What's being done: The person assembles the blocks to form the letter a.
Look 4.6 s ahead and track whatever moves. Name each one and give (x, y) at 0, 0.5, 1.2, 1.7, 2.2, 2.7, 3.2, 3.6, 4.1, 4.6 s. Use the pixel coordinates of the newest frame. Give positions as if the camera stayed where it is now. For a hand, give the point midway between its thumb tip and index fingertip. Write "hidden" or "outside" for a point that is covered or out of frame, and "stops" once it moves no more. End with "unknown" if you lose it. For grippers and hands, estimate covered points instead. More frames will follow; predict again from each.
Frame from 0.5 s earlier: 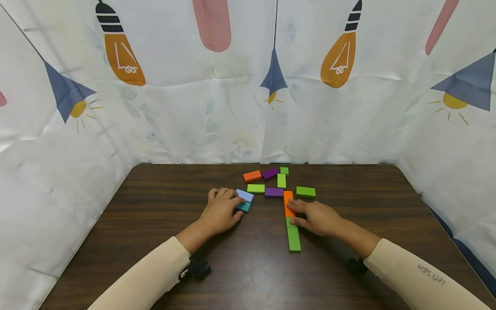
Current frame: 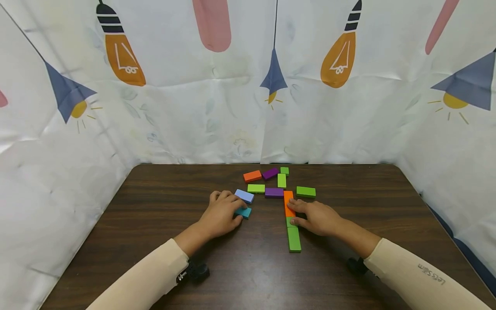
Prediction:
teal block: (243, 212) (251, 216) (268, 222) (274, 222) stops
left hand: (236, 214) (246, 218) (262, 225) (268, 226) (270, 227) (272, 227) (272, 226) (258, 210) (239, 201) (235, 204)

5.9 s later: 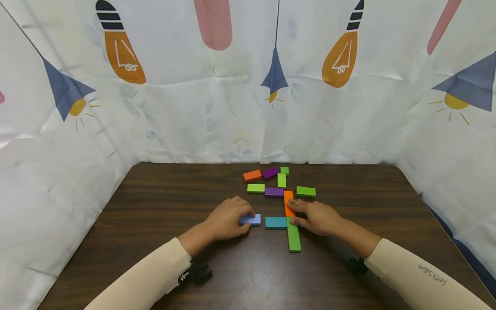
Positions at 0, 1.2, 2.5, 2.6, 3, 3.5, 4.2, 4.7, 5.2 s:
red-orange block: (252, 176) (252, 176) (253, 176) (252, 175) (248, 177) (241, 181) (235, 191) (234, 194) (233, 202)
left hand: (244, 223) (249, 227) (241, 186) (241, 186) (237, 186) (228, 187) (223, 198) (224, 200) (226, 205)

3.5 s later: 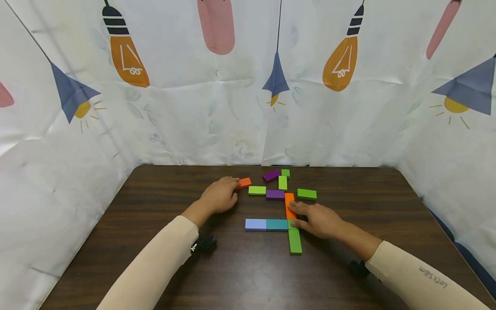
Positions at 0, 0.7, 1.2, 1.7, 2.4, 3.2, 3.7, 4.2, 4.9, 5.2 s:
red-orange block: (243, 183) (236, 193) (236, 196) (234, 204) (237, 217) (241, 232) stops
left hand: (230, 189) (225, 200) (226, 202) (228, 207) (230, 221) (233, 236) stops

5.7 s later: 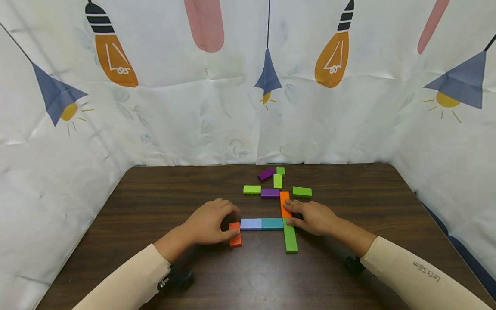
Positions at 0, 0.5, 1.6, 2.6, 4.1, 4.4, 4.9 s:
magenta-purple block: (267, 174) (267, 174) (267, 175) (259, 174) (232, 181) (228, 183) (227, 188)
left hand: (230, 224) (242, 200) (254, 190) (248, 186) (221, 190) stops

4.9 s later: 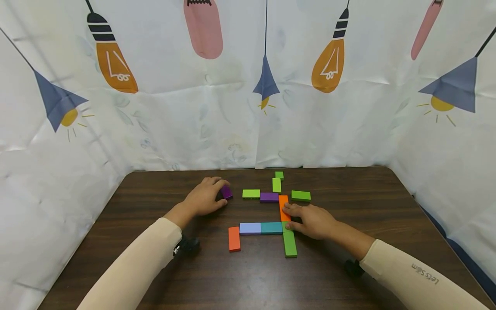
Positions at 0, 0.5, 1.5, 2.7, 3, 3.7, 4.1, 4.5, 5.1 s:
magenta-purple block: (226, 192) (228, 192) (231, 206) (242, 252) (242, 259) (241, 270) (243, 265) stops
left hand: (219, 195) (219, 197) (222, 210) (233, 260) (233, 268) (233, 280) (234, 275) (235, 274) (234, 270)

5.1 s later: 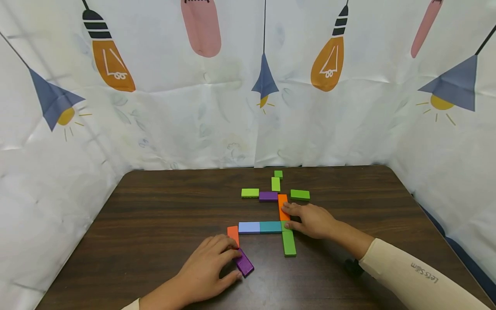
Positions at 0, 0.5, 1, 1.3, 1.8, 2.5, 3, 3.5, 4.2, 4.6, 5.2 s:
green block: (300, 195) (300, 195) (300, 195) (300, 195) (300, 195) (300, 195) (303, 198) (302, 203) (289, 221) (282, 233) (274, 248)
left hand: (233, 270) (230, 278) stops
right hand: (277, 219) (277, 219) (277, 218) (277, 216) (295, 197) (300, 197) (303, 201) (302, 207) (290, 227) (282, 238) (275, 251)

